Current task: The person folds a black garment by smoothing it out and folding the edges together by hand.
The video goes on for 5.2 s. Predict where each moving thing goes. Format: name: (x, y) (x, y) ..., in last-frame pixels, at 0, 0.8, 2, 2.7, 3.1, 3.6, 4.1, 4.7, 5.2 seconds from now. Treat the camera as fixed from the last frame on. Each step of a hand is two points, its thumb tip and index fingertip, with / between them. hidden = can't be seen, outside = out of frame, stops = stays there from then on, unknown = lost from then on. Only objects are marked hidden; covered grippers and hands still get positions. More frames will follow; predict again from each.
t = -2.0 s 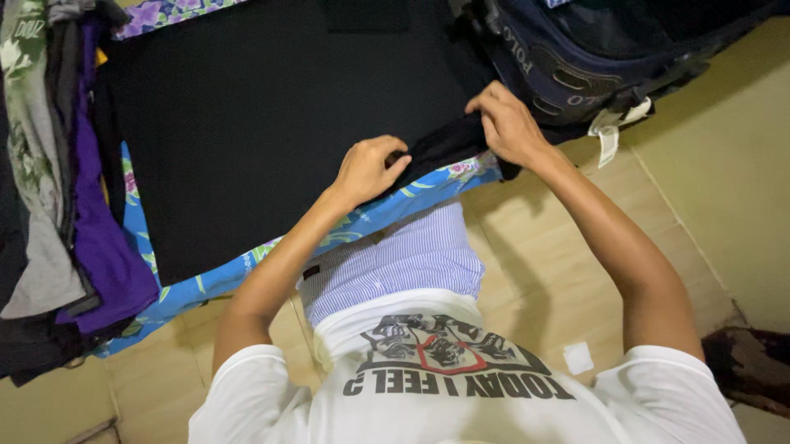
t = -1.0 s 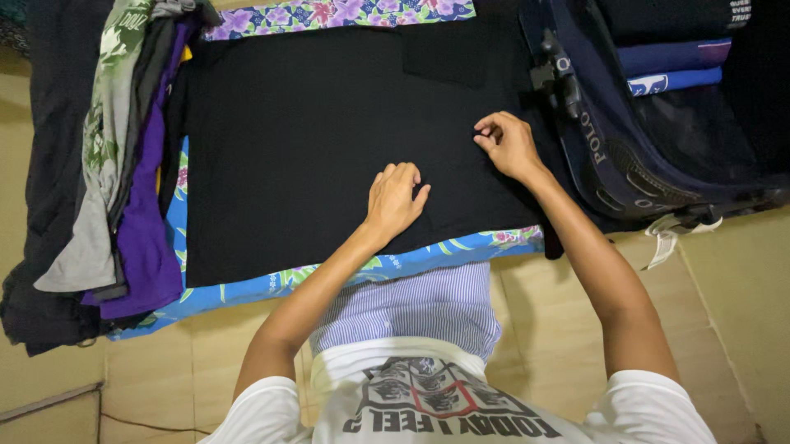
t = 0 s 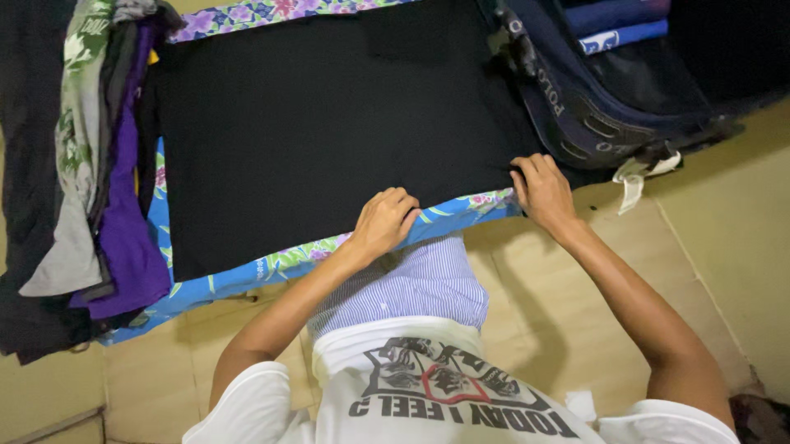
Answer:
left hand: (418, 215)/(415, 209) (424, 205)/(405, 165) (423, 203)/(397, 160) (423, 205)/(397, 162) (422, 207)/(396, 164) (437, 202)/(410, 160) (452, 192)/(436, 154) (293, 233)/(258, 203) (307, 197)/(273, 171)
right hand: (513, 176)/(515, 165) (431, 175)/(424, 155) (475, 185)/(482, 148) (437, 146)/(439, 116) (413, 177)/(414, 144) (471, 181)/(479, 146) (483, 177)/(484, 147) (487, 178)/(489, 145) (463, 155)/(467, 125)

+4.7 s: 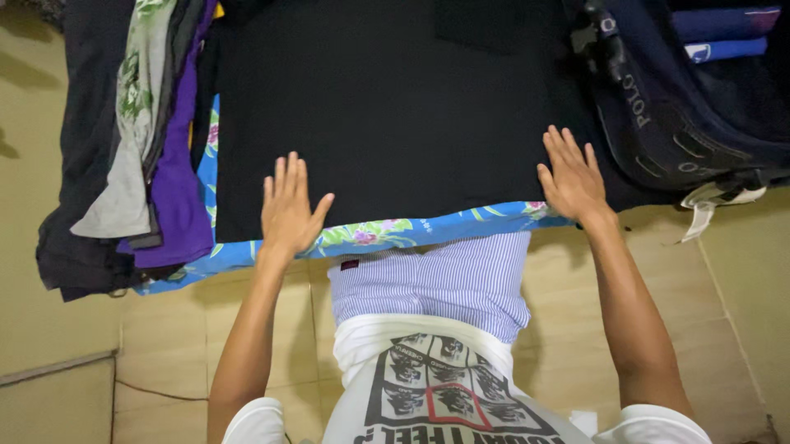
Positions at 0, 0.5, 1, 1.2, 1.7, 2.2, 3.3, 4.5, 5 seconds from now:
black T-shirt: (393, 109) (393, 109) (393, 109) (393, 109) (393, 109) (393, 109) (406, 94) (410, 103) (405, 110)
left hand: (331, 197)/(299, 160) (349, 161)/(318, 129) (432, 102)/(412, 65) (395, 109)/(373, 72) (302, 118)/(271, 89) (302, 111)/(277, 96) (278, 6)/outside (256, 19)/(256, 11) (253, 60)/(251, 41)
right hand: (541, 168)/(549, 134) (520, 140)/(529, 108) (475, 77)/(497, 42) (475, 78)/(497, 45) (474, 77)/(496, 43) (479, 85)/(501, 53) outside (534, 3)/outside (550, 40)/(550, 15)

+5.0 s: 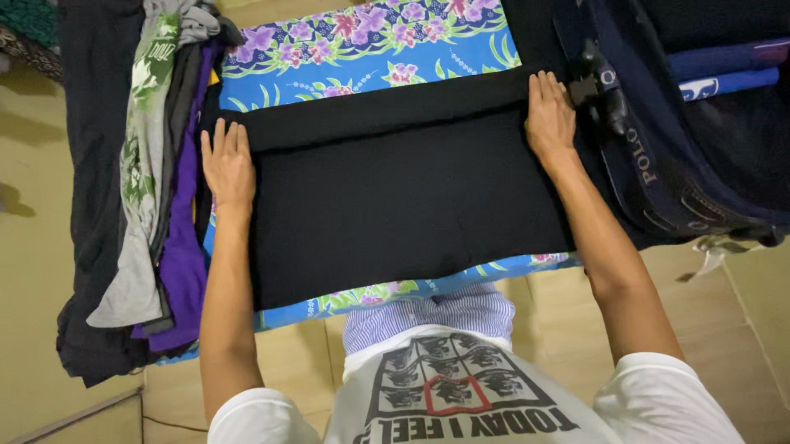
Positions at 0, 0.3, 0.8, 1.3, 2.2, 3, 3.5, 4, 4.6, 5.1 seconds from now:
left hand: (242, 145)/(238, 127) (244, 169)/(240, 147) (252, 194)/(246, 165) (292, 154)/(266, 123) (295, 155)/(267, 122) (494, 122)/(475, 79) (434, 140)/(413, 99) (320, 156)/(285, 122) (305, 161)/(264, 127) (301, 161)/(260, 127)
right hand: (538, 100)/(536, 76) (541, 112)/(543, 89) (541, 135)/(542, 113) (403, 148)/(401, 112) (509, 119)/(543, 74) (517, 106)/(541, 70) (522, 106)/(547, 70) (528, 107)/(551, 71) (408, 116)/(426, 86) (357, 156)/(362, 113)

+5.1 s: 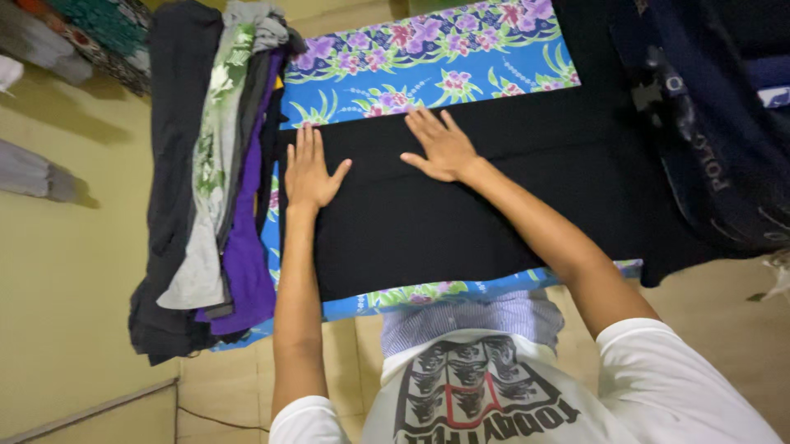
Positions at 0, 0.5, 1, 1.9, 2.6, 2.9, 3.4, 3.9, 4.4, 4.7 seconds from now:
black T-shirt: (454, 194) (454, 194) (454, 194) (454, 194) (454, 194) (454, 194) (454, 194) (454, 194) (456, 216) (456, 218)
left hand: (349, 162)/(312, 129) (345, 163)/(308, 128) (406, 136)/(370, 99) (461, 141)/(441, 105) (357, 158)/(330, 129) (360, 169)/(338, 144) (381, 227)/(375, 221) (388, 286)/(385, 276) (390, 317)/(386, 291) (373, 309)/(380, 292)
right hand: (404, 158)/(410, 116) (535, 136)/(557, 90) (567, 123)/(606, 81) (577, 120)/(613, 81) (577, 118)/(610, 80) (577, 123)/(592, 90) (567, 196)/(563, 184) (581, 252)/(577, 239) (596, 288)/(588, 263) (601, 282)/(586, 265)

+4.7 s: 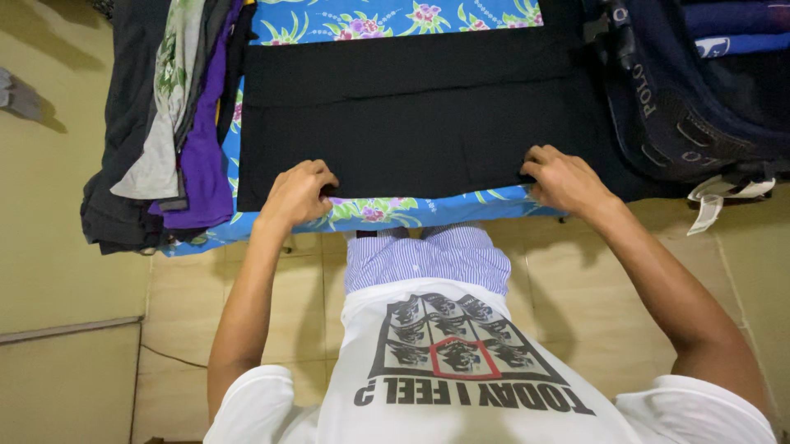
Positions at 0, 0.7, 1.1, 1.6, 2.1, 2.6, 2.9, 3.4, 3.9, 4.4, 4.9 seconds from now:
black T-shirt: (410, 117) (415, 115) (415, 102) (420, 89) (422, 83) stops
left hand: (325, 200)/(333, 186) (313, 188)/(318, 181) (299, 160)/(301, 157) (296, 110)/(294, 108) (301, 91)/(297, 83) (347, 115)/(333, 82) (346, 120)/(330, 84) (347, 126)/(325, 90) (515, 120)/(514, 74) (436, 128)/(435, 88) (315, 136)/(310, 106)
right hand: (538, 187)/(526, 173) (545, 174)/(543, 166) (548, 141)/(547, 136) (546, 85)/(551, 86) (540, 71)/(553, 72) (445, 126)/(443, 91) (484, 128)/(487, 82) (540, 127)/(556, 81) (534, 128)/(570, 74) (536, 131)/(571, 77) (540, 133)/(572, 84)

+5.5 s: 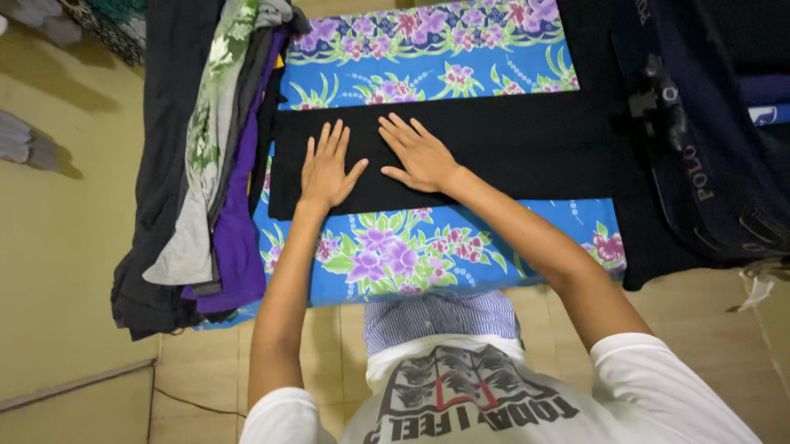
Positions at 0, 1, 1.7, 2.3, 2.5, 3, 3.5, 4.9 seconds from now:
black T-shirt: (442, 152) (442, 152) (442, 152) (442, 152) (442, 152) (442, 152) (432, 152) (455, 143)
left hand: (366, 160)/(346, 125) (386, 151)/(366, 116) (437, 180)/(427, 139) (342, 205)/(334, 170) (327, 206)/(316, 172) (295, 164)/(279, 149) (295, 153)/(275, 152) (332, 152)/(312, 127)
right hand: (383, 173)/(383, 127) (523, 136)/(535, 105) (525, 172)/(538, 129) (560, 188)/(578, 146) (564, 185)/(579, 143) (458, 137)/(461, 115) (354, 148)/(350, 127) (331, 107)/(336, 127)

